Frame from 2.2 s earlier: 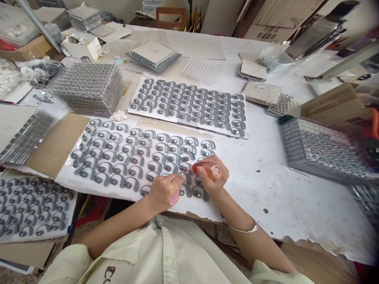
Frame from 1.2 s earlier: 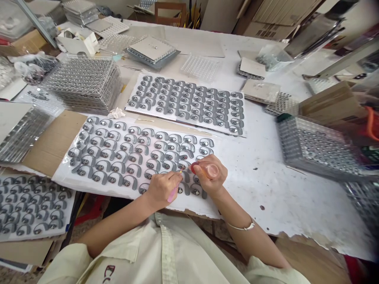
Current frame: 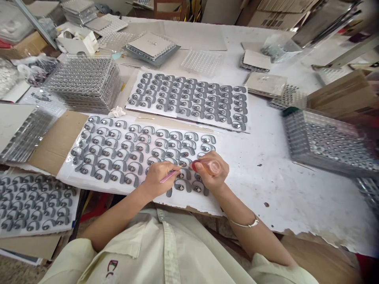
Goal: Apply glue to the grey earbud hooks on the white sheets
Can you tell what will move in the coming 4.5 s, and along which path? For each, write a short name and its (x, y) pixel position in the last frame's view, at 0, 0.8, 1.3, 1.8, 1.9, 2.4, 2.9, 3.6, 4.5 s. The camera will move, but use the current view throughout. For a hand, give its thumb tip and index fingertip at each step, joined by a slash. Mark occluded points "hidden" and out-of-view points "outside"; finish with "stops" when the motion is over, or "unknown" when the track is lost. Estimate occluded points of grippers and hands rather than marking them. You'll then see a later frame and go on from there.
red glue bottle: (204, 166) (203, 167) (201, 167) (202, 166) (209, 162) (219, 144) (244, 141) (250, 141) (236, 139)
pink tweezers: (169, 175) (169, 169) (169, 169) (168, 169) (168, 169) (176, 169) (185, 145) (186, 153) (170, 150)
left hand: (178, 171)/(181, 171) (176, 169)/(180, 169) (176, 168)/(179, 169) (176, 168)/(179, 169) (176, 169)/(179, 170) (179, 163)/(185, 162) (186, 146)/(183, 154) (188, 155)/(186, 158) (186, 148)/(185, 146)
right hand: (196, 162)/(200, 166) (195, 162)/(198, 167) (193, 163)/(196, 166) (195, 163)/(197, 165) (209, 158)/(207, 160) (218, 139)/(218, 138) (262, 130)/(245, 138) (266, 128)/(251, 138) (245, 128)/(246, 136)

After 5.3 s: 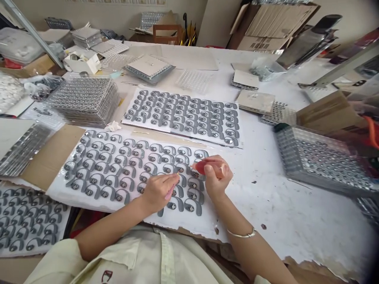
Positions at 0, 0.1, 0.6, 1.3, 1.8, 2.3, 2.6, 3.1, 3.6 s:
red glue bottle: (208, 167) (209, 168) (208, 168) (197, 172) (195, 171) (197, 170) (196, 170) (197, 171) (225, 159)
pink tweezers: (171, 189) (171, 190) (172, 191) (176, 199) stops
left hand: (171, 182)/(181, 179) (171, 182)/(180, 178) (173, 183)/(182, 180) (173, 189)/(181, 183) (173, 189)/(181, 184) stops
right hand: (207, 165)/(206, 162) (207, 165)/(207, 162) (207, 166)/(206, 163) (190, 168)/(193, 167) (189, 166)/(190, 168) (190, 166)/(192, 169) (190, 167)/(190, 170) (190, 168)/(192, 170) (214, 154)/(224, 151)

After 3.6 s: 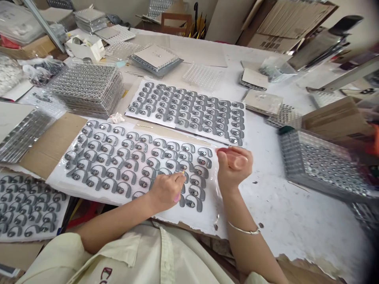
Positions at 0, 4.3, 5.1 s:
pink tweezers: (177, 196) (261, 184) (261, 184)
right hand: (220, 152)/(231, 150) (293, 188)/(289, 189) (305, 182)/(310, 191)

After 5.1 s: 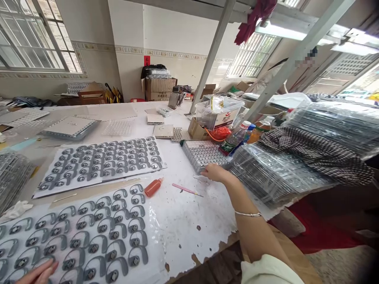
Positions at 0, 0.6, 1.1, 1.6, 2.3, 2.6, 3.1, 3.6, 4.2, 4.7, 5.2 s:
pink tweezers: (187, 189) (182, 186) (188, 182) (148, 213) (134, 226) (132, 231) (142, 247) (158, 231) (178, 212) (177, 212) (178, 215)
right hand: (202, 173)/(207, 177) (185, 189)/(187, 190) (190, 186)/(189, 189) (139, 219)/(144, 213) (125, 238)/(131, 226) (123, 245)/(128, 233) (127, 258)/(125, 260) (149, 235)/(147, 231) (166, 209)/(167, 204) (164, 210)/(164, 206) (165, 213)/(164, 210)

